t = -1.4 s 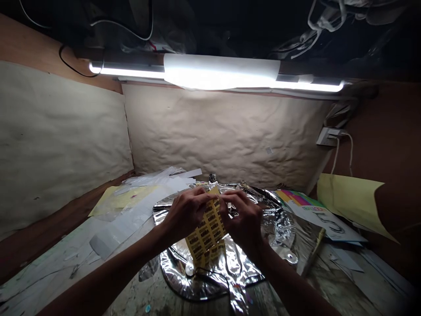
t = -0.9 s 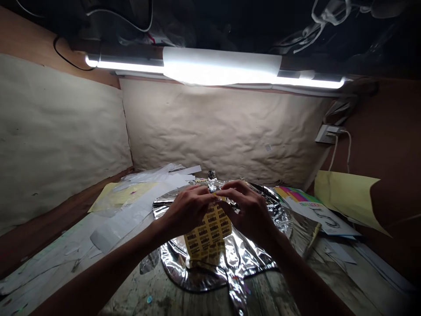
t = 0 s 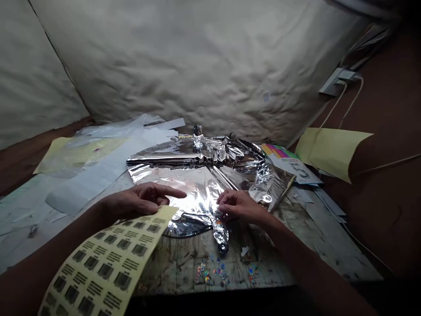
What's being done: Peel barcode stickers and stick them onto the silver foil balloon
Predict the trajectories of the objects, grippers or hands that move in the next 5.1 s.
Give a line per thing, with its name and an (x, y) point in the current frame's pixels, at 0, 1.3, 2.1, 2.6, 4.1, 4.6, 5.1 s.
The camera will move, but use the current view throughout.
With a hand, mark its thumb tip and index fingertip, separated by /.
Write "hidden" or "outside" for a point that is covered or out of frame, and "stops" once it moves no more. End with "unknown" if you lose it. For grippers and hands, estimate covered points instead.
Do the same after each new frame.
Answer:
yellow barcode sticker sheet: hidden hidden (179, 277) (179, 277) (179, 258) (202, 238) (206, 242)
silver foil balloon: (201, 193) (199, 193) (196, 170) (196, 177) (198, 150) stops
right hand: (218, 209)/(221, 210) (225, 214)/(228, 214) (228, 186)/(230, 189) (221, 182)/(228, 188) (226, 146)/(220, 148) (208, 188)/(208, 171) (204, 193)/(200, 190)

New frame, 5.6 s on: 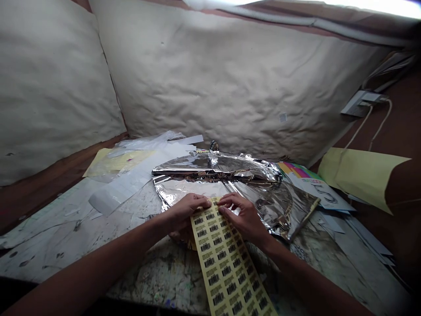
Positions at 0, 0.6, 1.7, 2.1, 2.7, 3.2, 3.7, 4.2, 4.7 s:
yellow barcode sticker sheet: (227, 260) (227, 265) (233, 268) (232, 269) (235, 273) (233, 270) (211, 282) (201, 295) (201, 295)
small barcode sticker: hidden hidden hidden hidden (218, 210) (217, 210) (236, 203) (231, 230) (230, 228)
left hand: (215, 205)/(209, 210) (218, 208)/(215, 212) (222, 215)/(224, 215) (220, 215)/(221, 214) (213, 217)/(218, 225) (214, 219)/(220, 225) (214, 240)/(232, 232) (206, 256)/(234, 244) (207, 256)/(230, 229)
right hand: (221, 207)/(218, 204) (219, 209)/(214, 208) (222, 208)/(226, 216) (223, 208)/(226, 215) (220, 215)/(219, 218) (221, 213)/(218, 207) (238, 204)/(239, 206) (233, 224)/(236, 227) (233, 226)/(234, 228)

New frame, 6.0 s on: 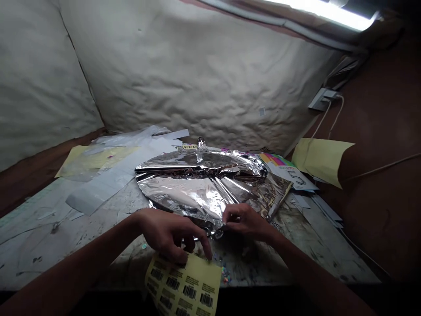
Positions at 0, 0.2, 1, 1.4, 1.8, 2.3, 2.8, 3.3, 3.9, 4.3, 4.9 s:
yellow barcode sticker sheet: (183, 284) (187, 277) (192, 266) (194, 271) (195, 263) (190, 265) (201, 243) (201, 248) (202, 243) (202, 234) (208, 243)
silver foil balloon: (205, 195) (207, 194) (199, 187) (201, 188) (202, 180) (198, 183) (196, 164) (195, 160) (199, 159) stops
left hand: (183, 264)/(212, 259) (187, 251)/(212, 233) (194, 241)/(214, 203) (195, 242)/(218, 213) (199, 238)/(206, 196) (195, 241)/(206, 220) (191, 244)/(203, 235) (192, 244)/(213, 220) (200, 204)/(207, 180) (199, 195)/(199, 196) (205, 200)/(206, 202)
right hand: (223, 228)/(224, 227) (224, 225)/(228, 222) (219, 201)/(225, 202) (219, 187)/(226, 196) (217, 175)/(227, 179) (210, 171)/(218, 176) (198, 131)/(201, 131) (211, 166)/(209, 154) (219, 167)/(208, 172) (218, 194)/(215, 184) (210, 202)/(205, 198)

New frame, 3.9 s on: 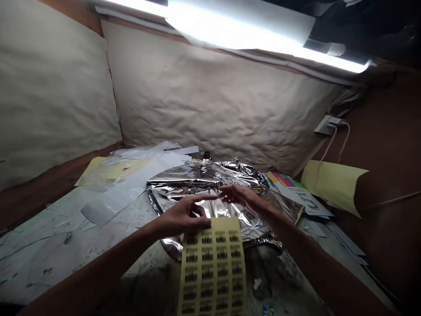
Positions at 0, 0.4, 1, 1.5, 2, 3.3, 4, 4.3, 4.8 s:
yellow barcode sticker sheet: (213, 268) (211, 258) (218, 269) (215, 271) (225, 273) (218, 288) outside (217, 315) (215, 314)
small barcode sticker: hidden hidden hidden hidden (221, 221) (228, 221) (225, 232) hidden hidden
left hand: (213, 225)/(217, 199) (210, 214)/(209, 215) (216, 220)/(216, 222) (217, 221)/(212, 228) (223, 227)/(224, 229) (216, 244)/(231, 250) (205, 288)/(228, 311) (201, 284)/(226, 306) (205, 279)/(225, 299)
right hand: (230, 186)/(218, 190) (228, 214)/(224, 203) (220, 222)/(215, 218) (218, 224)/(211, 222) (223, 221)/(221, 226) (233, 222)/(233, 223) (228, 239)/(231, 241) (232, 237)/(229, 218) (235, 251)/(231, 252)

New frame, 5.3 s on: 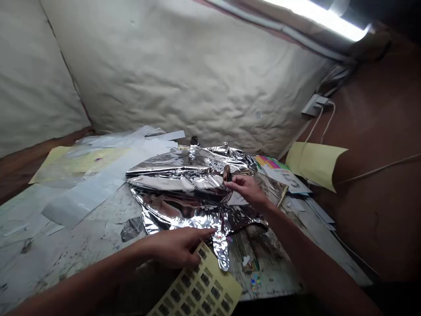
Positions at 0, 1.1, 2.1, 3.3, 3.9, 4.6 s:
yellow barcode sticker sheet: (201, 288) (211, 237) (200, 262) (198, 267) (195, 270) (194, 270)
silver foil balloon: (201, 184) (195, 162) stops
left hand: (195, 262)/(217, 226) (194, 192)/(194, 196) (200, 205)/(203, 204) (203, 209)/(208, 211) (203, 210)/(207, 211) (197, 207)/(204, 211)
right hand: (226, 182)/(231, 188) (200, 188)/(195, 180) (201, 204)/(197, 203) (205, 207)/(203, 207) (205, 205)/(204, 207) (201, 207)/(199, 207)

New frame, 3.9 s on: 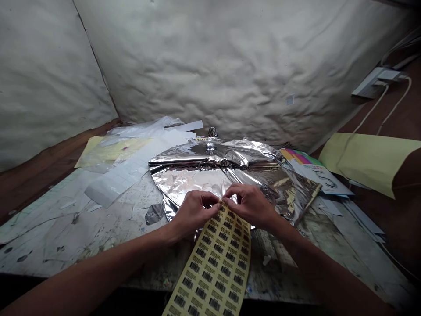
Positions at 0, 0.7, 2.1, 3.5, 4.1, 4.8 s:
yellow barcode sticker sheet: (214, 263) (213, 263) (214, 288) (208, 291) (216, 282) (223, 253)
silver foil balloon: (220, 183) (220, 183) (220, 183) (234, 195) (213, 181) (210, 152)
small barcode sticker: (222, 203) (215, 198) (236, 214) hidden hidden hidden
left hand: (223, 204)/(227, 205) (216, 200)/(224, 205) (221, 255)/(235, 220) (214, 265)/(236, 235) (212, 259)/(225, 210) (208, 272)/(230, 214)
right hand: (224, 199)/(223, 201) (221, 201)/(219, 201) (240, 218)/(239, 214) (249, 230)/(248, 226) (238, 181)/(241, 184) (213, 137)/(214, 127)

